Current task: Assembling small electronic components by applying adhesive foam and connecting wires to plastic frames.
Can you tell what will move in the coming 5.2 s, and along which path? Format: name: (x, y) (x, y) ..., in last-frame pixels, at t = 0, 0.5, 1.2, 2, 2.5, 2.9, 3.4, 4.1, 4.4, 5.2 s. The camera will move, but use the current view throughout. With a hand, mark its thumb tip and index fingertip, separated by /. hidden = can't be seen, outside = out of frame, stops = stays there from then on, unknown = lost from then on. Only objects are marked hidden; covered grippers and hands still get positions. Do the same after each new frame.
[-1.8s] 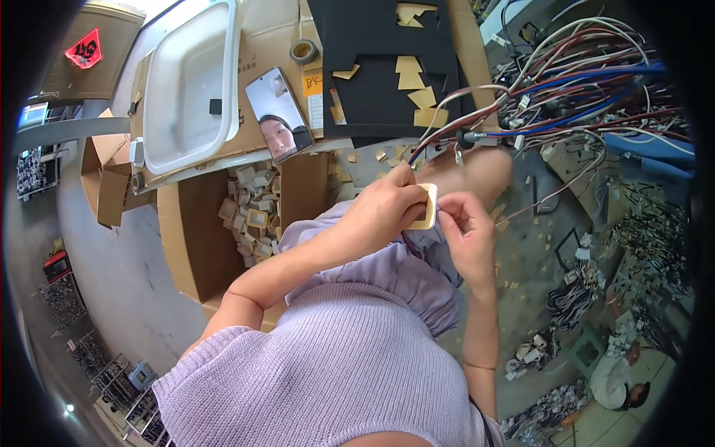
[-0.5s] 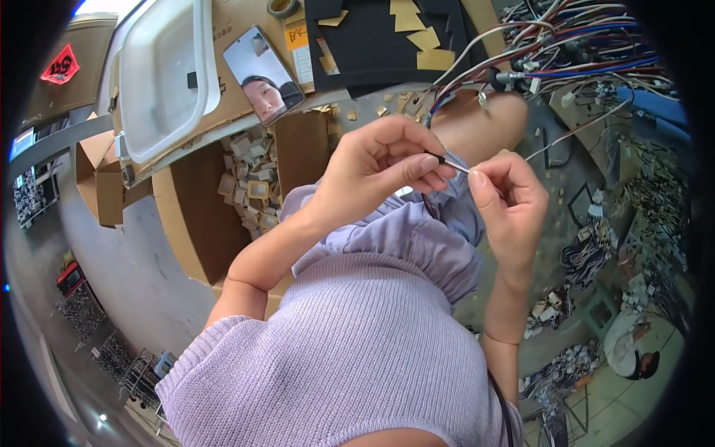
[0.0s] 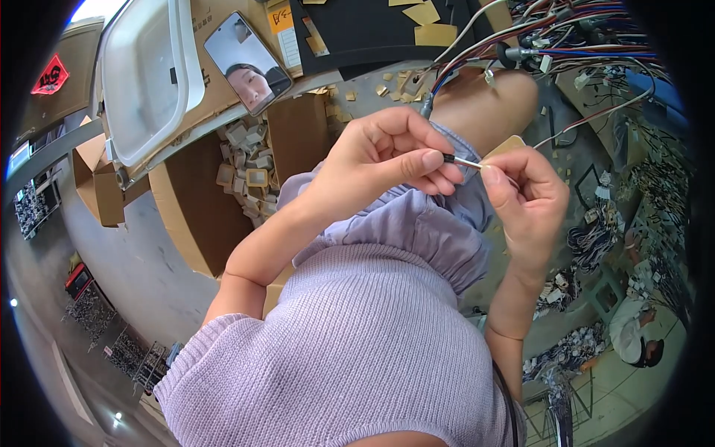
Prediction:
white plastic frame with tan rim: (506, 149) (510, 141) (505, 143) (522, 158) (507, 164) (495, 168) (502, 153) (501, 150) (503, 153) (509, 157)
multicolored wire harness with black connector: (469, 163) (456, 172) (452, 174) (453, 175) (431, 145) (469, 139) (467, 136) (463, 139) (461, 141) (468, 141)
large black adhesive foam sheet: (374, 25) (374, 25) (374, 25) (374, 25) (374, 25) (374, 25) outside outside outside outside
left hand: (434, 146)/(448, 147) (396, 104)/(496, 151) (406, 131)/(489, 158) (438, 220)/(470, 171) (422, 154)/(420, 146) (447, 131)/(444, 125) (448, 131)/(445, 123) (439, 133)/(442, 124) stops
right hand: (488, 168)/(490, 171) (478, 176)/(484, 177) (474, 181)/(481, 183) (490, 170)/(496, 170) (427, 84)/(426, 69) outside outside outside outside outside

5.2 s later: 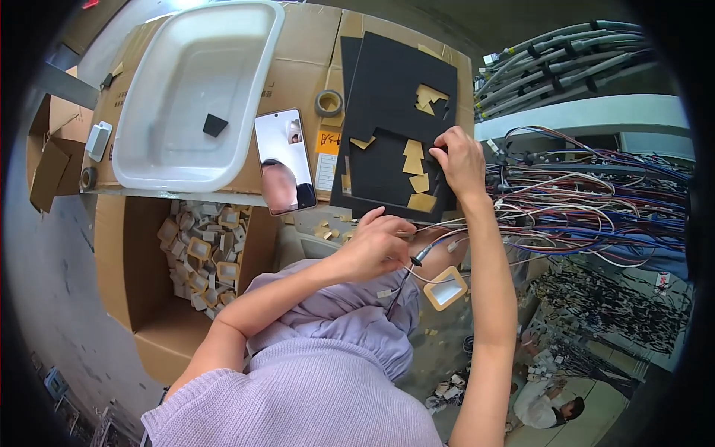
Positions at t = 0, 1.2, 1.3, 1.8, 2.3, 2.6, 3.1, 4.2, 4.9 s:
white plastic frame with tan rim: (446, 289) (443, 286) (444, 286) (441, 287) (453, 287) (455, 288) (453, 285) (442, 301) (398, 341)
multicolored wire harness with black connector: (419, 276) (417, 267) (417, 264) (413, 270) (419, 295) (419, 299) (447, 288) (409, 288) (452, 307)
large black adhesive foam sheet: (400, 117) (401, 125) (404, 127) (399, 185) stops
small black foam piece: hidden (437, 159) (442, 162) (443, 184) (436, 300) (432, 299) (429, 293) (423, 291) (359, 322)
left hand: (398, 264)/(403, 263) (396, 259)/(398, 256) (396, 259)/(398, 254) (397, 266)/(394, 262) (412, 299)/(409, 299) (417, 303)/(415, 301) (416, 298)/(413, 294) (409, 294)/(420, 279) (415, 309)/(415, 318)
right hand: (434, 151)/(442, 145) (445, 162)/(448, 154) (443, 166)/(446, 155) (454, 187)/(463, 187) (447, 309)/(442, 301) (440, 308)/(433, 302) (406, 312)/(415, 313) (419, 300)/(431, 283) (399, 355)/(400, 332)

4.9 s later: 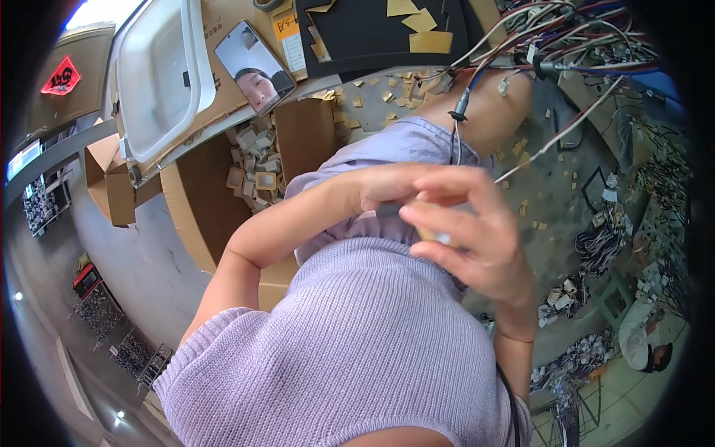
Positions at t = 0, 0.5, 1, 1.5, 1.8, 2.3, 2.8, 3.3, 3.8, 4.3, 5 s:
white plastic frame with tan rim: (433, 229) (404, 217) (407, 278) (405, 292) (403, 294) (398, 294) (395, 285) (407, 294) (414, 276) (452, 136) (464, 173)
multicolored wire harness with black connector: (508, 173) (479, 189) (502, 214) (508, 227) (511, 236) (513, 248) (510, 228) (510, 222) (516, 218) (442, 167) (480, 128)
small black foam piece: (389, 209) (403, 237) (416, 265) (415, 282) (415, 287) (411, 289) (408, 275) (421, 285) (438, 198) (449, 88) (462, 151)
left hand: (459, 182)/(473, 198) (414, 222)/(434, 218) (412, 295)/(430, 275) (403, 301)/(423, 286) (401, 303)/(424, 286) (397, 307)/(420, 293) (397, 299)/(420, 288) (406, 301)/(427, 290) (419, 279)/(434, 266) (443, 128)/(465, 99) (451, 180)/(479, 147)
right hand: (422, 250)/(415, 212) (499, 187)/(532, 197) (439, 272)/(442, 262) (443, 280)/(451, 274) (444, 286)/(453, 282) (447, 294)/(453, 289) (448, 279)/(457, 280) (444, 275)/(454, 275) (441, 269)/(440, 257) (443, 174)/(467, 160) (452, 188)/(460, 188)

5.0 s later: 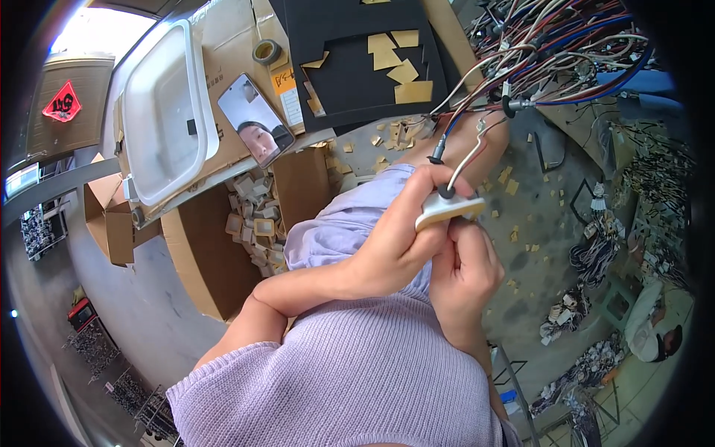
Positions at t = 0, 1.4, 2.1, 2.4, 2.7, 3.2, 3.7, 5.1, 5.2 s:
white plastic frame with tan rim: (449, 210) (450, 185) (460, 203) (430, 181) (359, 196) (381, 199) (321, 198) hidden hidden
multicolored wire harness with black connector: (460, 168) (448, 219) (475, 156) (459, 125) (510, 194) (434, 103) (275, 36) hidden hidden
small black foam piece: (446, 191) (435, 160) (463, 174) hidden hidden hidden hidden hidden hidden
left hand: (438, 218)/(461, 185) (448, 171)/(460, 142) (461, 205)/(476, 168) (445, 170)/(449, 152) (369, 213)/(379, 174) (393, 205)/(409, 152) (266, 109)/(230, 80) (476, 259)/(482, 230) (465, 258)/(464, 242)
right hand: (440, 225)/(447, 224) (448, 256)/(448, 233) (475, 232)/(463, 190) (558, 146)/(491, 109) (586, 176)/(566, 148) (354, 244)/(362, 238) (563, 101)/(565, 105) (578, 229)/(552, 232) (589, 219)/(574, 208)

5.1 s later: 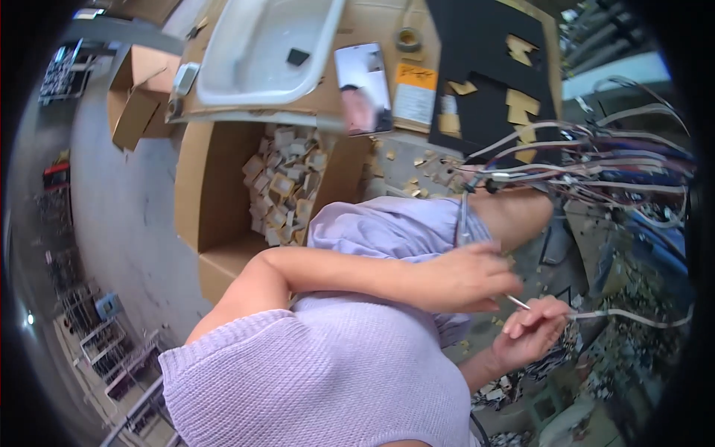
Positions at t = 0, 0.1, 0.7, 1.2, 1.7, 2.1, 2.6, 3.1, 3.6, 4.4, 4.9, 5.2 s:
white plastic frame with tan rim: hidden hidden hidden hidden (405, 218) (463, 219) (467, 220) (492, 241) (493, 228) (522, 277) (530, 254) (532, 261)
multicolored wire harness with black connector: (523, 304) (528, 296) (519, 279) (504, 275) (544, 284) (561, 290) (554, 287) (564, 300) (556, 285) (559, 291) (496, 254) (499, 259)
left hand: (488, 307)/(506, 287) (478, 303)/(483, 289) (312, 157)/(312, 160) (299, 218)/(296, 206) (404, 212)/(404, 188) (466, 219)/(478, 192) (466, 218)/(477, 195) (491, 234)/(488, 207) (491, 236)/(488, 227) (502, 264)/(491, 262) (493, 245)/(478, 253) (491, 244)/(481, 256)
right hand: (571, 318)/(552, 312) (581, 315)/(574, 302) (458, 253)/(464, 264) (430, 262)/(429, 256) (462, 254)/(472, 237) (497, 251)/(510, 243) (494, 254)/(505, 244) (505, 259)/(523, 239) (500, 261)/(515, 255) (498, 278)/(527, 256) (505, 260)/(509, 261) (505, 266)/(509, 269)

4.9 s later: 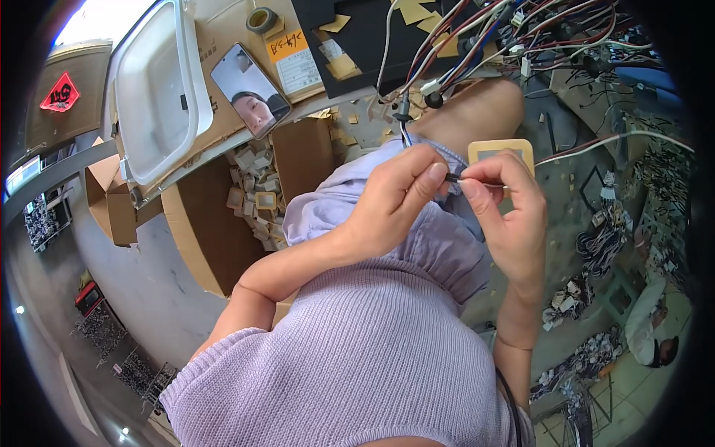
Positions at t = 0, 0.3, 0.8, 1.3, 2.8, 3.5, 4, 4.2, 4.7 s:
large black adhesive foam sheet: (374, 28) (374, 28) (374, 28) (374, 28) (374, 28) outside outside outside (349, 10)
white plastic frame with tan rim: (500, 160) (510, 166) (516, 165) (511, 167) (509, 171) (475, 146) (432, 122) (441, 126) (461, 135)
multicolored wire harness with black connector: (458, 179) (465, 182) (454, 197) (447, 201) (553, 176) (446, 157) (420, 122) (425, 127) (436, 138)
left hand: (445, 171)/(438, 187) (443, 171)/(444, 188) (403, 130)/(491, 175) (399, 141)/(490, 176) (442, 197)/(441, 182) (425, 157)/(421, 147) (402, 119)/(397, 113) (404, 124)/(400, 117) (414, 142)/(412, 134)
right hand: (471, 181)/(478, 180) (477, 188)/(485, 188) (471, 199)/(479, 199) (466, 201)/(478, 200) (450, 188)/(451, 171) (374, 31)/(375, 26) (380, 31)/(391, 32) (380, 37)/(388, 35) (387, 68)/(373, 54)

